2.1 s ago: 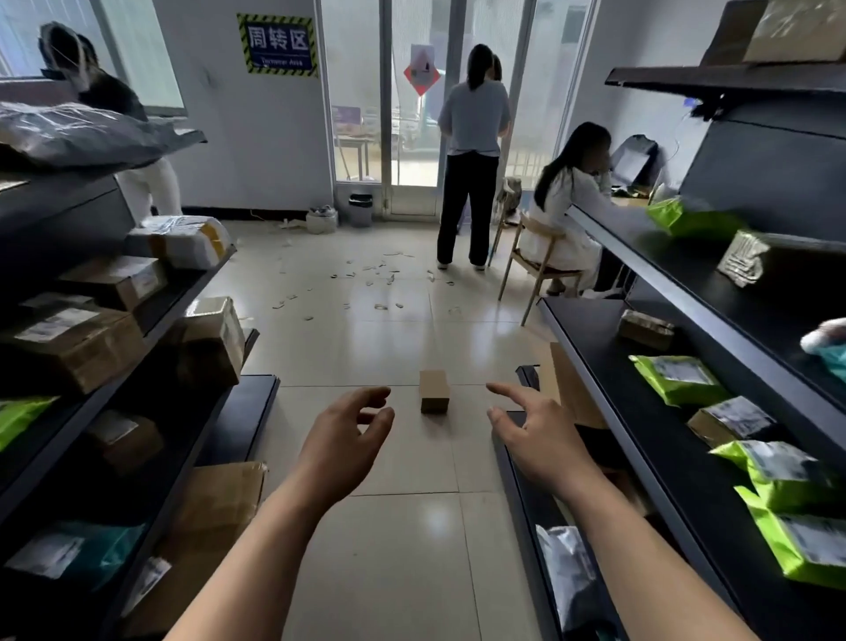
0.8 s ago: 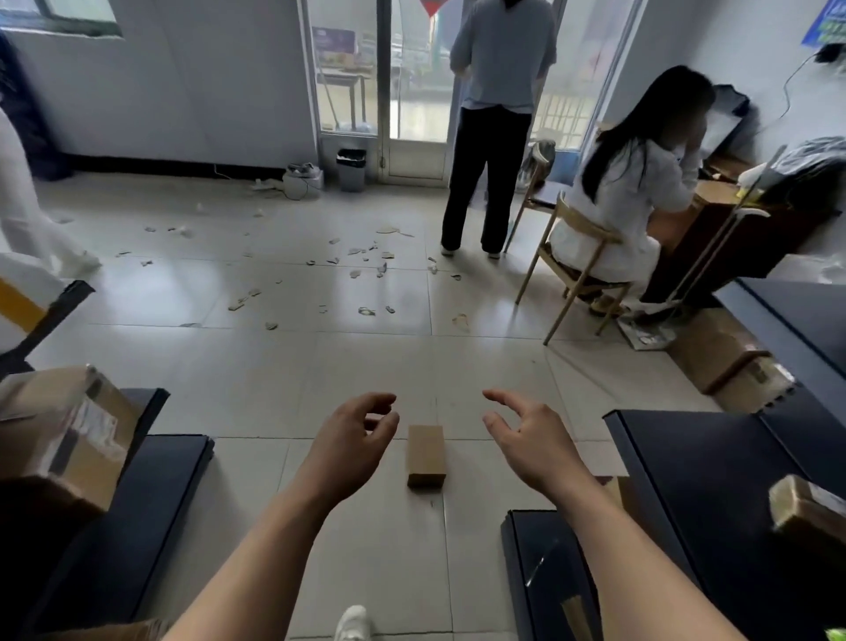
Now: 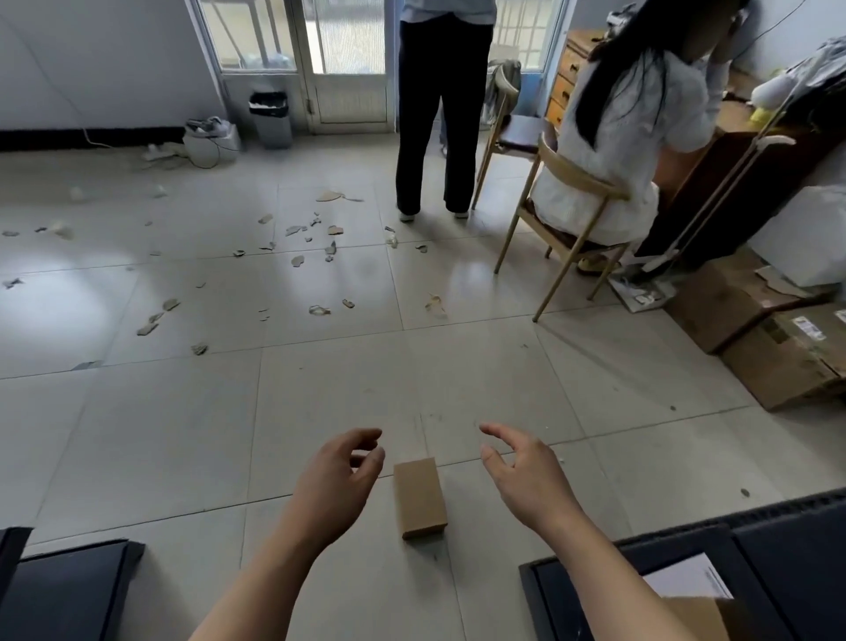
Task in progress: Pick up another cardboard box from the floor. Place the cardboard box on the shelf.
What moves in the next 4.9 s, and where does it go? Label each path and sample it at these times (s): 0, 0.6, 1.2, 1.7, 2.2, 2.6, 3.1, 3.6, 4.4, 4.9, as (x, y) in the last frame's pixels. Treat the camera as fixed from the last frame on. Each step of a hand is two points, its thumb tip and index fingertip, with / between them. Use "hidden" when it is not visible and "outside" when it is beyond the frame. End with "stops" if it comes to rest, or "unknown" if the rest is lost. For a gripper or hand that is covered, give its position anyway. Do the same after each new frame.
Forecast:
small brown cardboard box with white shipping label: (420, 498) (420, 498) (420, 498) (421, 498) (416, 473) (415, 456) (410, 435) (409, 375) (354, 353) (296, 357)
left hand: (379, 445)/(383, 427) (399, 440)/(399, 431) (397, 475)/(390, 465) (407, 489)/(395, 463) (402, 469)/(391, 440) (400, 450)/(389, 420) (389, 427)/(377, 389) (373, 360)/(361, 306) (290, 325)/(284, 245) (240, 295)/(195, 205)
right hand: (484, 442)/(478, 419) (450, 442)/(450, 429) (430, 476)/(435, 459) (418, 494)/(435, 464) (418, 469)/(437, 443) (417, 451)/(436, 424) (413, 428)/(435, 392) (413, 363)/(446, 314) (355, 331)/(386, 264) (293, 275)/(362, 209)

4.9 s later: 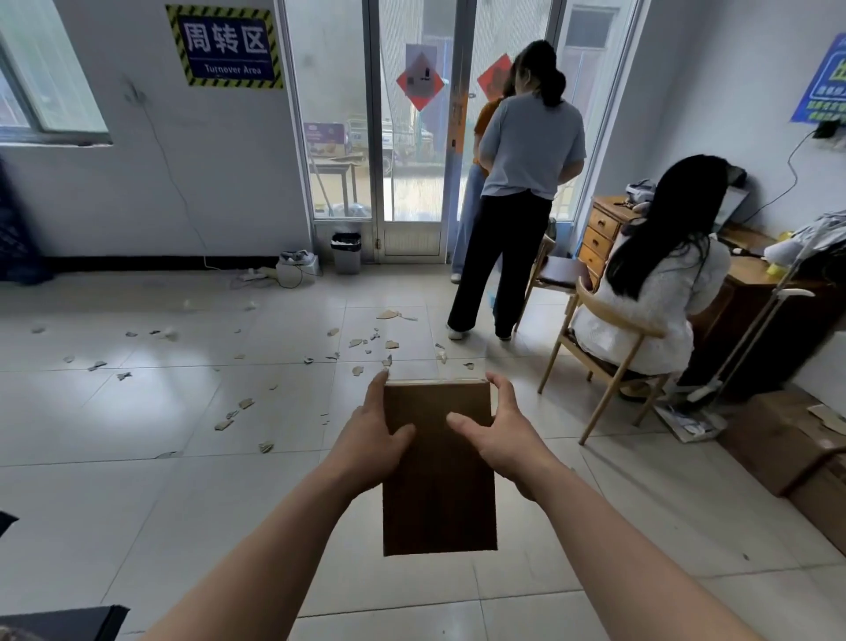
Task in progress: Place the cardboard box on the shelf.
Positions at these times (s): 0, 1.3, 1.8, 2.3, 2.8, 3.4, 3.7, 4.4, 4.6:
small brown cardboard box with white shipping label: (439, 465) (435, 425) (438, 421) (428, 427) (430, 479) (470, 510) (468, 472) (459, 460) (462, 464)
left hand: (414, 422)/(389, 365) (417, 449)/(405, 406) (436, 426)/(402, 432) (471, 423)/(370, 433) (450, 519)/(385, 439) (456, 585)/(431, 464) (430, 524)/(412, 415) (423, 460)/(392, 410) (424, 445)/(379, 402)
right hand: (449, 412)/(484, 370) (455, 463)/(444, 398) (467, 455)/(448, 411) (471, 438)/(439, 400) (460, 458)/(415, 387) (509, 528)/(424, 417) (485, 510)/(442, 396) (460, 464)/(449, 384) (457, 452)/(446, 386)

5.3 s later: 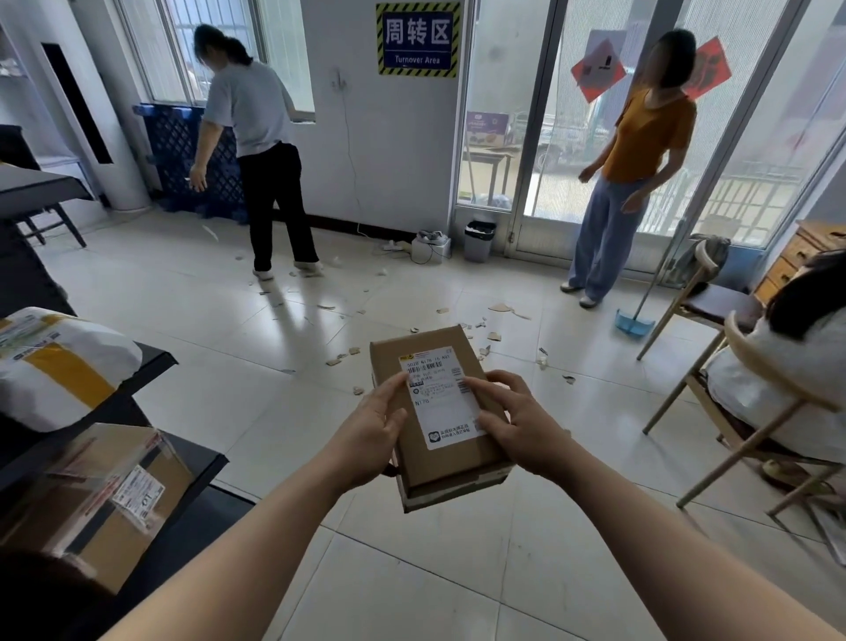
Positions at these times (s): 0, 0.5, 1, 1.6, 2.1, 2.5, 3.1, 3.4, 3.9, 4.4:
small brown cardboard box with white shipping label: (438, 415) (435, 420) (428, 424) (357, 436) outside hidden hidden hidden hidden hidden
left hand: (402, 405)/(410, 366) (419, 446)/(401, 373) (408, 449)/(387, 379) (338, 459)/(311, 393) outside unknown
right hand: (479, 411)/(465, 376) (476, 422)/(463, 378) (465, 428)/(457, 382) (393, 428)/(377, 385) (50, 554)/(13, 499) outside unknown

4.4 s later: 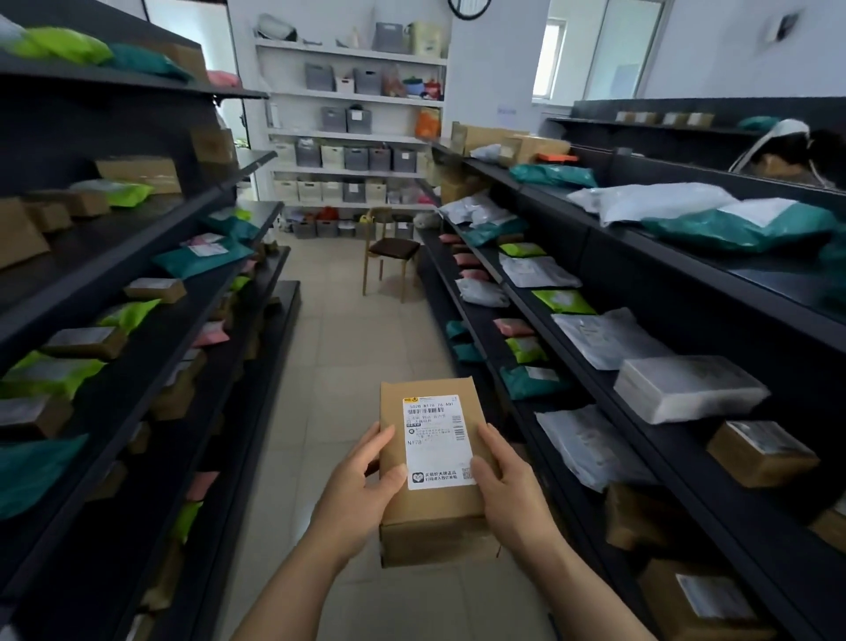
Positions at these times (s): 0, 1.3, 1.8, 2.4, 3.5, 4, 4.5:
small brown cardboard box with white shipping label: (435, 468) (388, 252) (366, 226) (346, 205) (368, 183) (359, 170) (353, 168)
left hand: (402, 465)/(393, 420) (373, 250)/(363, 235) (354, 224)/(348, 213) (336, 204)/(333, 194) (361, 182)/(357, 175) (353, 168)/(351, 163) (347, 166)/(344, 161)
right hand: (476, 457)/(477, 420) (403, 243)/(399, 231) (378, 220)/(376, 211) (357, 199)/(359, 193) (376, 179)/(377, 174) (367, 166)/(367, 162) (359, 164)/(359, 160)

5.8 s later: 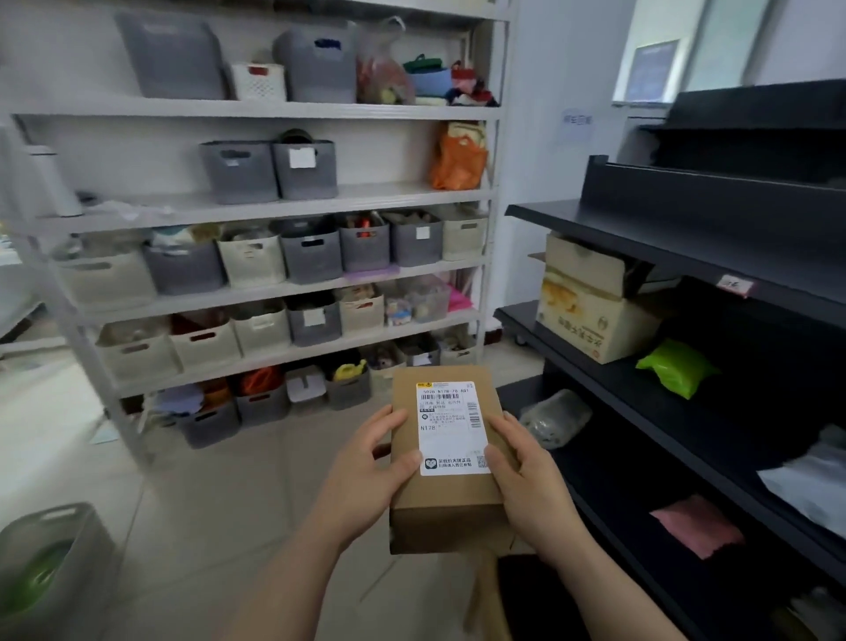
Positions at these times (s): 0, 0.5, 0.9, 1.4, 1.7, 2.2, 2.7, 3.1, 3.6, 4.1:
small brown cardboard box with white shipping label: (448, 457) (530, 408) (590, 381) (587, 349) (562, 334) (615, 285) (707, 230) (750, 225) (783, 232) (795, 231)
left hand: (419, 447)/(406, 401) (507, 393)/(501, 355) (567, 364)/(563, 330) (568, 332)/(576, 306) (546, 317)/(562, 297) (602, 270)/(619, 250) (690, 203)/(701, 184) (736, 194)/(745, 181) (774, 198)/(779, 191) (786, 195)/(789, 191)
right hand: (488, 444)/(487, 405) (567, 404)/(573, 372) (627, 377)/(637, 349) (619, 350)/(638, 330) (585, 333)/(607, 320) (645, 277)/(653, 260) (747, 206)/(770, 192) (792, 194)/(811, 187) (827, 199)/(839, 199) (839, 198)/outside

